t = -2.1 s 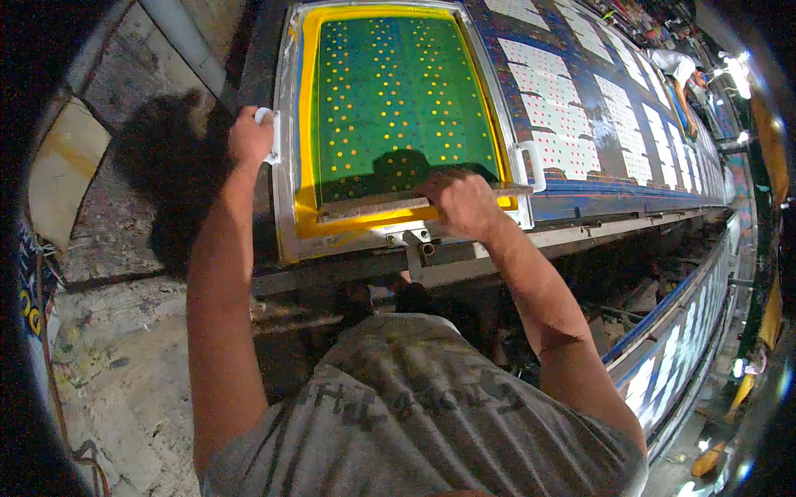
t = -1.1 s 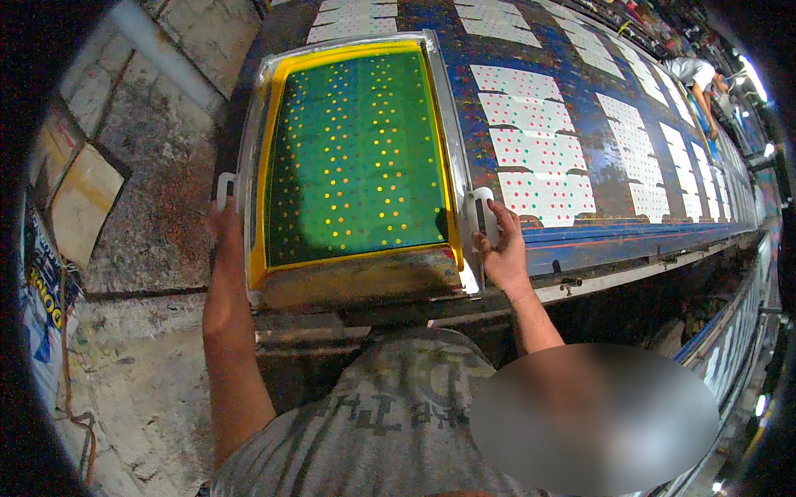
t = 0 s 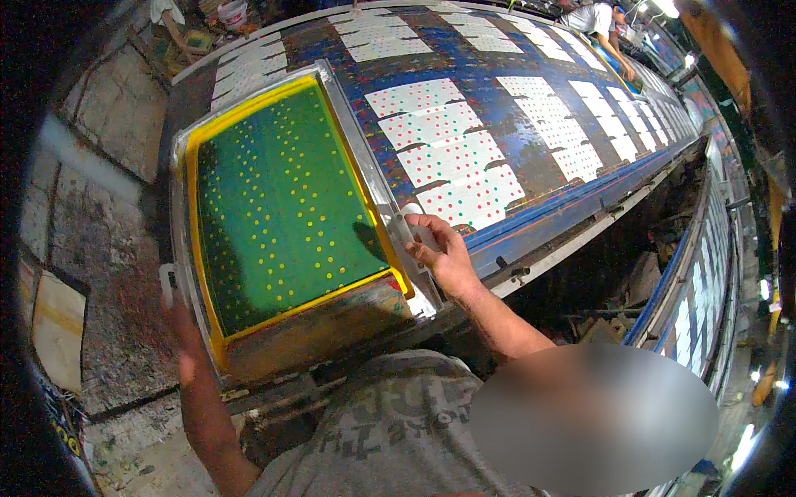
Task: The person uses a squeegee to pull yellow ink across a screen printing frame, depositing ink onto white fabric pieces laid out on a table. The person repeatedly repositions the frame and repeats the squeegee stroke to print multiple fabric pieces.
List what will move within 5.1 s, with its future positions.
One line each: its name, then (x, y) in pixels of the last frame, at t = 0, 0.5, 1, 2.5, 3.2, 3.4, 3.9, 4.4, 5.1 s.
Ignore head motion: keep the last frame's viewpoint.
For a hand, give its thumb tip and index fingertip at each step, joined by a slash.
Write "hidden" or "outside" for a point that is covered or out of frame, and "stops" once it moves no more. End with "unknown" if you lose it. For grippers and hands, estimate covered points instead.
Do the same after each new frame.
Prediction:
screen printing frame with green mesh: (284, 209) (377, 160) (448, 151) (445, 159) (451, 156) (452, 156) (449, 156) (443, 155) (431, 158)
wooden squeegee: (317, 331) (317, 331) (317, 331) (498, 253) (506, 248) (506, 250) (506, 252) (471, 184) (397, 70)
left hand: (177, 288)/(171, 287) (233, 239)/(232, 241) (318, 226)/(315, 225) (351, 221)/(337, 218) (362, 216)/(341, 202) (364, 217)/(341, 202) (352, 182)/(331, 177) (341, 191)/(333, 186) (338, 199)/(335, 189)
right hand: (404, 246)/(407, 221) (501, 197)/(500, 181) (554, 187)/(550, 175) (534, 255)/(519, 243) (526, 248)/(505, 240) (521, 252)/(503, 242) (526, 251)/(508, 240) (488, 185)/(469, 176) (407, 70)/(404, 64)

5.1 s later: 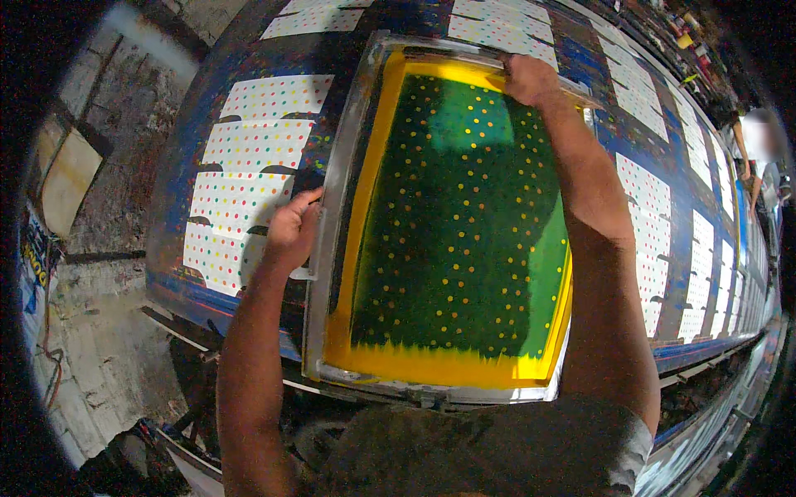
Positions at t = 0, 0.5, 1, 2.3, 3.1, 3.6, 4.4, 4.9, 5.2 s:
screen printing frame with green mesh: (458, 211) (462, 216) (469, 225) (485, 238) (508, 234) (612, 252) (647, 269) (645, 276) (631, 260)
wooden squeegee: (495, 72) (499, 113) (482, 271) (451, 369) (451, 369) (451, 369) (451, 369) (451, 369) (593, 359)
left hand: (313, 205)/(321, 189) (319, 200)/(323, 189) (329, 179)/(326, 164) (293, 217)/(286, 211) (296, 218)/(294, 215) (426, 227)/(423, 224) (548, 273)/(544, 267) stops
right hand: (507, 80)/(510, 70) (509, 119)/(503, 108) (496, 286)/(497, 275) (573, 350)/(595, 328) (599, 349)/(611, 325) (653, 334)/(659, 319) (676, 337)/(676, 326) (668, 343)/(676, 330) (620, 391)/(624, 378)

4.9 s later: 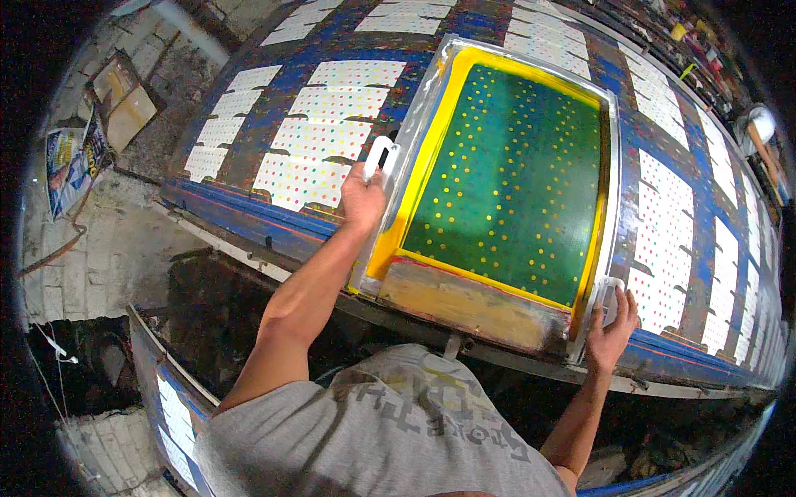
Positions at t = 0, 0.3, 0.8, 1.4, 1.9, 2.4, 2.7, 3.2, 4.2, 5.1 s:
screen printing frame with green mesh: (510, 180) (511, 179) (510, 180) (510, 185) (508, 182) (511, 178) (508, 179) (512, 183) (517, 192) (523, 192)
wooden squeegee: (476, 307) (477, 306) (493, 287) (496, 314) (527, 180) (539, 82) (542, 77) (537, 131) (488, 301) (470, 310)
left hand: (377, 172)/(376, 168) (381, 174)/(377, 170) (390, 180)/(387, 168) (389, 180)/(389, 161) (380, 185)/(381, 166) (372, 189)/(376, 173) (372, 190)/(374, 174) (371, 185)/(373, 170) (384, 165)/(380, 154) (361, 167)/(359, 162)
right hand: (598, 306)/(614, 290) (498, 349)/(496, 324) (512, 305)/(498, 280) (500, 324)/(488, 298) (534, 182)/(521, 166) (548, 85)/(537, 73) (546, 75)/(538, 65) (542, 129)/(535, 120) (490, 322)/(481, 299) (597, 305)/(610, 285)

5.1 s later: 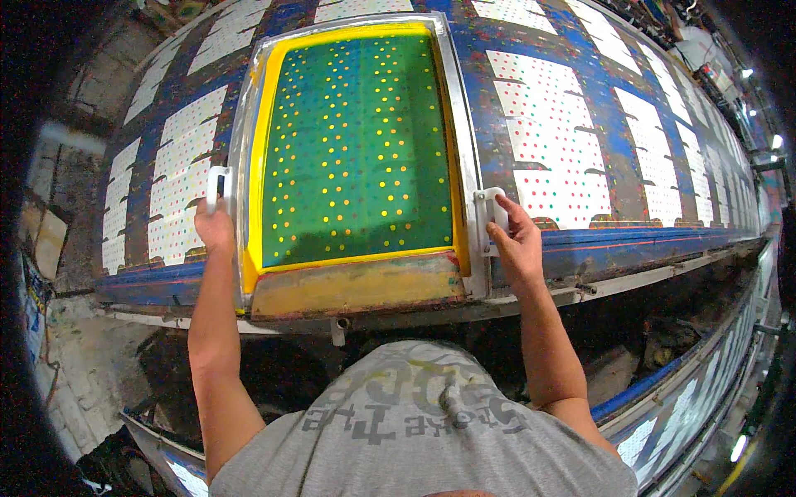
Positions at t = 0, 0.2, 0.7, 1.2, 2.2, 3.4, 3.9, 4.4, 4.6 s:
screen printing frame with green mesh: (358, 149) (356, 148) (375, 130) (511, 128) (557, 137) (555, 141) (556, 142) (539, 140) (536, 143)
wooden squeegee: (358, 286) (358, 286) (358, 286) (358, 286) (358, 286) (569, 256) (554, 198) (517, 66) (510, 45)
left hand: (220, 199)/(218, 194) (221, 200)/(220, 198) (214, 187)/(215, 182) (333, 155)/(329, 151) (424, 168)/(420, 165) (448, 170)/(433, 151) (442, 172)/(434, 158) (432, 184)/(425, 168) (433, 188)/(423, 171)
right hand: (490, 226)/(497, 198) (488, 220)/(493, 197) (513, 209)/(516, 183) (606, 205)/(606, 192) (640, 220)/(640, 205) (600, 263)/(589, 248) (584, 205)/(571, 188) (546, 70)/(529, 58) (538, 47)/(522, 38)

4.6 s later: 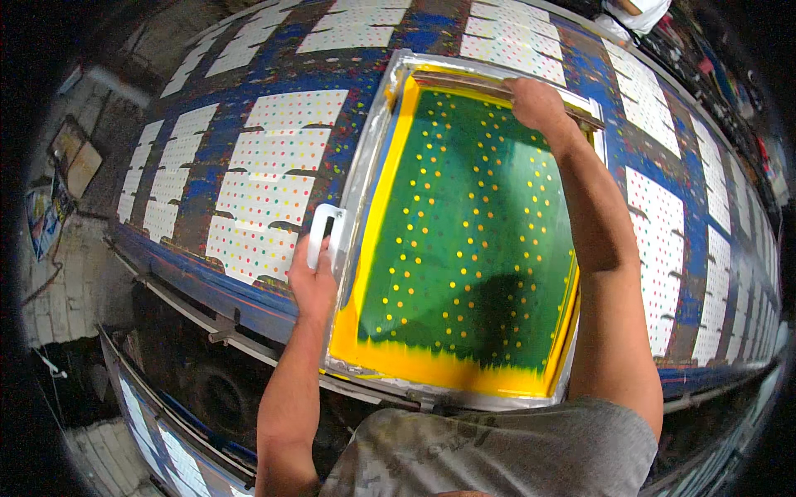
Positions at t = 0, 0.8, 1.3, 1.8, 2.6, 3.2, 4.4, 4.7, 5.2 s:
screen printing frame with green mesh: (473, 226) (476, 225) (480, 238) (484, 225) (488, 238) (529, 234) (657, 293) (659, 289) (633, 270)
wooden squeegee: (507, 94) (500, 199) (481, 340) (460, 342) (445, 347) (445, 347) (445, 347) (445, 347) (570, 359)
left hand: (324, 253)/(320, 235) (330, 241)/(325, 226) (339, 231)/(334, 218) (333, 224)/(325, 210) (316, 225)/(312, 218) (323, 215)/(321, 211) (541, 286)/(537, 283) (540, 280)/(534, 275) (535, 283)/(532, 267)
right hand: (522, 101)/(506, 87) (517, 213)/(499, 196) (480, 371)/(464, 354) (472, 404)/(452, 384) (581, 352)/(592, 326) (621, 352)/(630, 329) (683, 357)/(685, 346) (683, 356)/(689, 344) (629, 410)/(633, 398)

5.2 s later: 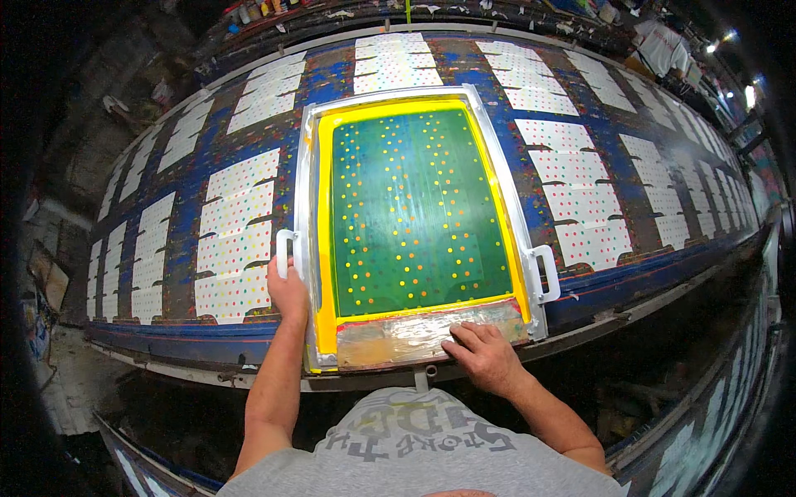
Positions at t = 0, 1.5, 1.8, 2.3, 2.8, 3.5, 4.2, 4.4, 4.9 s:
screen printing frame with green mesh: (417, 214) (404, 214) (401, 211) (402, 212) (409, 213) (417, 217) stops
wooden squeegee: (430, 334) (419, 193) (407, 129) (399, 101) (414, 178) (430, 324) (440, 337) stops
left hand: (289, 266)/(283, 255) (296, 274)/(282, 251) (292, 279)/(279, 255) (291, 281)/(275, 260) (291, 272)/(278, 252) (294, 254)/(280, 235) (275, 255)/(269, 251) (274, 258)/(269, 256) (274, 261)/(272, 260)
right hand: (462, 360)/(449, 343) (426, 196)/(405, 187) (411, 130)/(395, 122) (404, 105)/(393, 98) (421, 178)/(407, 171) (442, 334)/(420, 318) (526, 287)/(530, 255) (533, 274)/(539, 244) (535, 267)/(535, 243)

